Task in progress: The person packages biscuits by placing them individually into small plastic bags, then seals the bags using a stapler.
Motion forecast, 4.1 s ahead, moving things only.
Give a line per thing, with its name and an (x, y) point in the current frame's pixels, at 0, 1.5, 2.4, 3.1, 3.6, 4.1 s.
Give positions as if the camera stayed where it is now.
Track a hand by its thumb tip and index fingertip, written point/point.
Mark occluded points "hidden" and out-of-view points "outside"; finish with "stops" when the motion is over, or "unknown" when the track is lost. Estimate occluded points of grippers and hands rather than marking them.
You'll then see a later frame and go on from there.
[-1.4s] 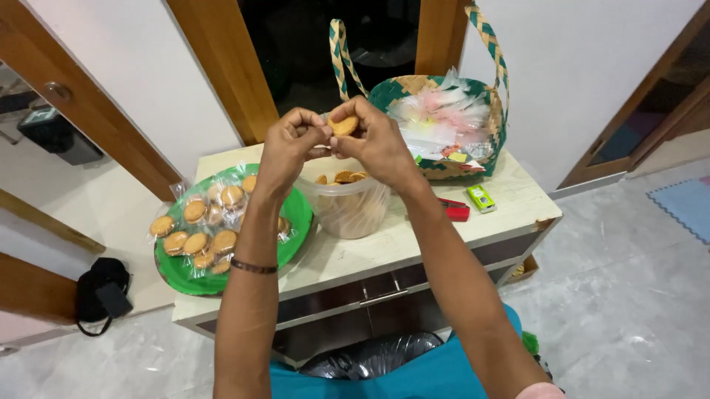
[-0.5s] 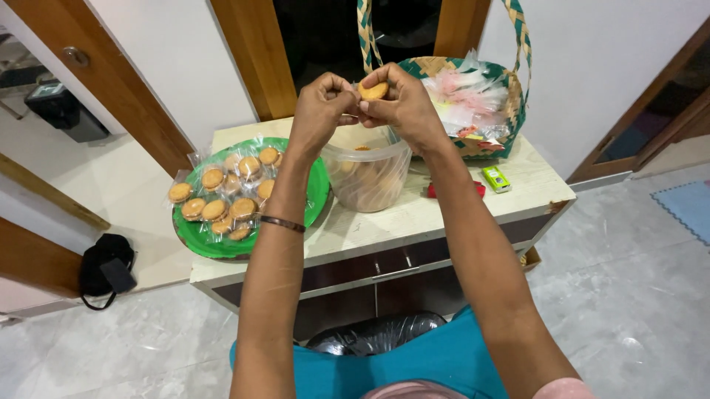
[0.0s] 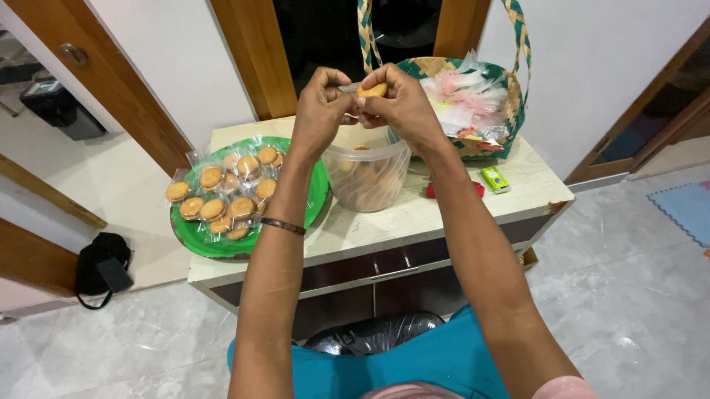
round sandwich biscuit: (372, 91) (376, 92) (374, 85) (371, 98) (370, 97) (370, 108)
small clear plastic bag: (351, 94) (354, 94) (364, 102) (358, 102) (361, 105) (363, 107)
left hand: (355, 97)/(347, 86) (356, 106)/(351, 85) (346, 104)/(347, 101) (348, 101)/(347, 100) (349, 100)/(345, 98) (349, 104)/(350, 100)
right hand: (356, 99)/(365, 90) (366, 106)/(372, 87) (377, 80)/(371, 79) (365, 104)/(377, 97) (366, 94)/(375, 95) (362, 114)/(369, 105)

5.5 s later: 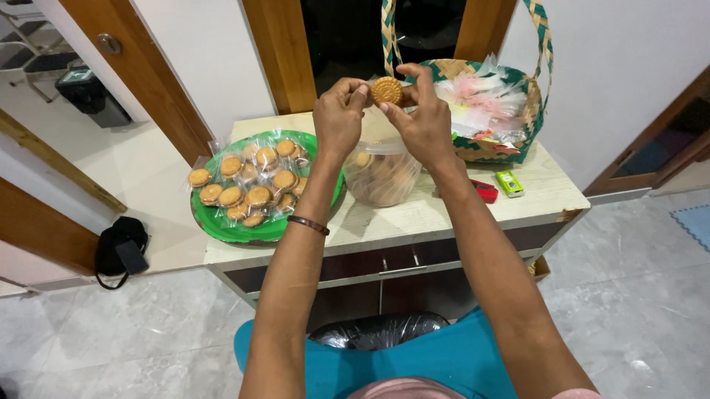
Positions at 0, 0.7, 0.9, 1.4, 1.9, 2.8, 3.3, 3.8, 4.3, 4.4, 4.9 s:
round sandwich biscuit: (386, 91) (384, 97) (383, 99) (383, 100) (381, 108) hidden hidden (384, 116) (376, 116) stops
small clear plastic bag: (378, 104) (379, 100) (379, 101) (380, 99) (381, 104) (390, 95) (389, 97) (388, 111) (381, 106) stops
left hand: (365, 86)/(371, 91) (365, 89)/(374, 85) (363, 90)/(372, 89) (368, 86)/(373, 89) (373, 88)/(375, 97) (382, 92)/(382, 101) (381, 91)/(385, 92) (385, 106)/(388, 101) (374, 98)/(378, 96) (375, 99)/(378, 97) (370, 92)/(373, 98)
right hand: (377, 103)/(398, 71) (386, 101)/(387, 77) (387, 97)/(385, 76) (386, 98)/(394, 86) (388, 104)/(388, 94) (388, 113)/(387, 114) (379, 113)/(384, 113) (398, 96)/(397, 103) (381, 104)/(378, 95) (381, 109)/(380, 99) (396, 91)/(397, 102)

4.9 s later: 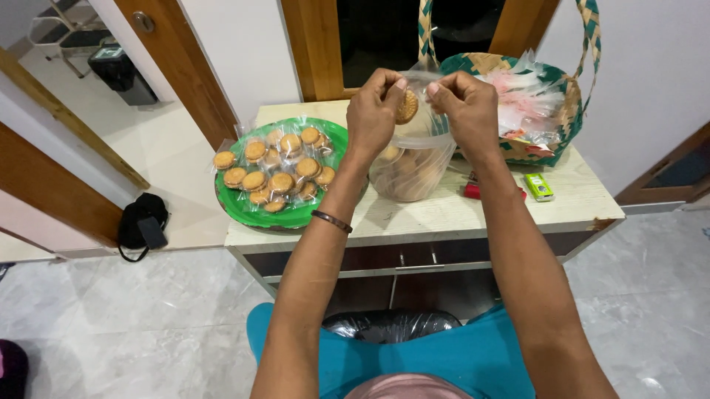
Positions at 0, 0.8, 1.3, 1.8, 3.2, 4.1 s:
round sandwich biscuit: (405, 106) (403, 113) (404, 114) (409, 120) (408, 120) (413, 121)
small clear plastic bag: (414, 98) (413, 102) (415, 104) (418, 109) stops
left hand: (402, 82)/(404, 88) (397, 80)/(397, 85) (401, 84)/(399, 86) (410, 86)/(407, 89) (409, 85)/(399, 101) (414, 88)/(403, 104)
right hand: (429, 82)/(430, 94) (423, 94)/(436, 100) (434, 88)/(440, 75) (423, 86)/(434, 102) (438, 92)/(434, 95) (436, 91)/(439, 100)

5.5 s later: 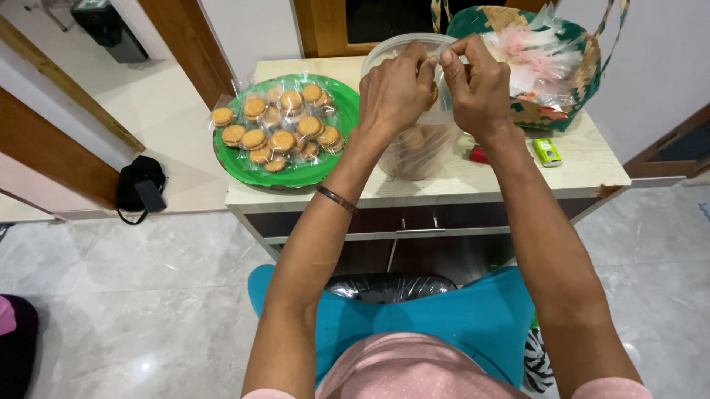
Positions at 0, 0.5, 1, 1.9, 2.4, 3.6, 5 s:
round sandwich biscuit: (433, 95) (433, 98) (428, 87) (421, 61) (427, 66) stops
small clear plastic bag: (438, 82) (438, 83) (435, 76) (433, 51) (439, 56) stops
red stapler: (481, 154) (481, 154) (481, 154) (481, 154) (481, 154) (491, 152) (533, 58)
left hand: (430, 61)/(419, 74) (428, 63)/(419, 80) (425, 50)/(420, 61) (423, 16)/(416, 39) (436, 22)/(425, 44) (434, 28)/(420, 48) (440, 29)/(427, 49)
right hand: (443, 54)/(448, 63) (442, 57)/(446, 66) (445, 51)/(453, 56) (455, 28)/(454, 53) (456, 26)/(458, 46) (475, 161)/(492, 138) (559, 45)/(511, 35)

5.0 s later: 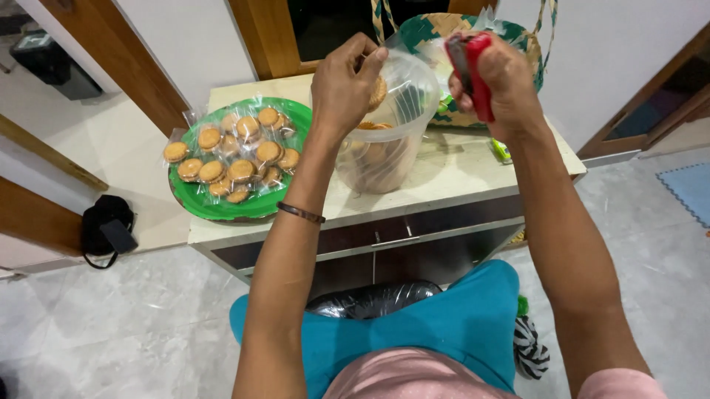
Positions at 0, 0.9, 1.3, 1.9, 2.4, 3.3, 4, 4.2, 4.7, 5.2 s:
round sandwich biscuit: (377, 92) (317, 74) hidden hidden hidden hidden hidden hidden hidden hidden
small clear plastic bag: (386, 73) (334, 58) (356, 56) hidden hidden hidden hidden hidden hidden hidden
red stapler: (473, 73) (379, 61) (380, 72) (380, 79) (382, 78) (382, 81) (384, 80) stops
left hand: (382, 50)/(373, 71) (344, 41)/(328, 52) (348, 40)/(324, 56) (346, 48)/(340, 59) (349, 56)/(351, 61) (347, 55)/(349, 63) (350, 54)/(353, 62) (347, 56)/(353, 62) (349, 56)/(353, 69) (350, 53)/(365, 62)
right hand: (492, 63)/(452, 50) (363, 78)/(364, 65) (358, 96)/(368, 72) (356, 106)/(360, 72) (357, 99)/(362, 77) (357, 102)/(364, 82) (359, 102)/(376, 87) (359, 102)/(370, 83) (359, 101)/(373, 84) (363, 97)/(375, 85)

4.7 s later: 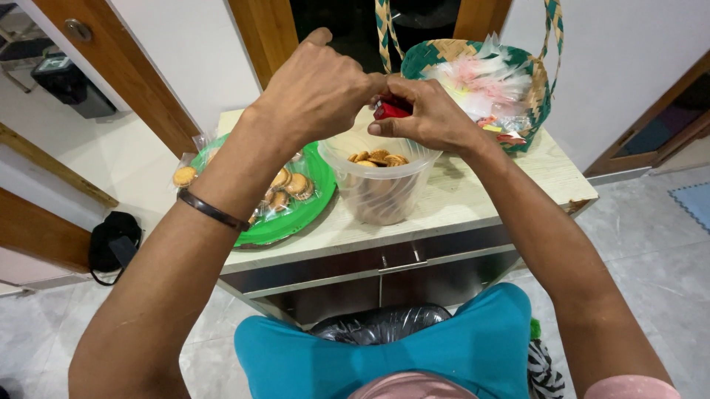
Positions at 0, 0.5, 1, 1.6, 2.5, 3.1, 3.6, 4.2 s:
round sandwich biscuit: hidden hidden hidden hidden hidden (292, 124) (213, 167) (177, 176)
small clear plastic bag: hidden hidden (364, 87) (370, 83) (326, 94) (297, 102) (218, 154) (175, 164)
red stapler: (392, 109) (395, 107) (382, 116) (383, 118) (392, 110) (399, 92) (496, 126) (475, 170)
left hand: (357, 86)/(360, 98) (358, 82)/(373, 91) (340, 79)/(334, 91) (344, 74)/(342, 84) (359, 76)/(352, 87) (288, 81)/(286, 103) (198, 136)/(204, 151) (155, 162)/(164, 168)
right hand: (366, 129)/(380, 112) (370, 126)/(383, 113) (360, 138)/(367, 112) (363, 140)/(365, 118) (370, 133)/(375, 120) (376, 96)/(383, 67) (471, 138)/(492, 108) (456, 181)/(472, 148)

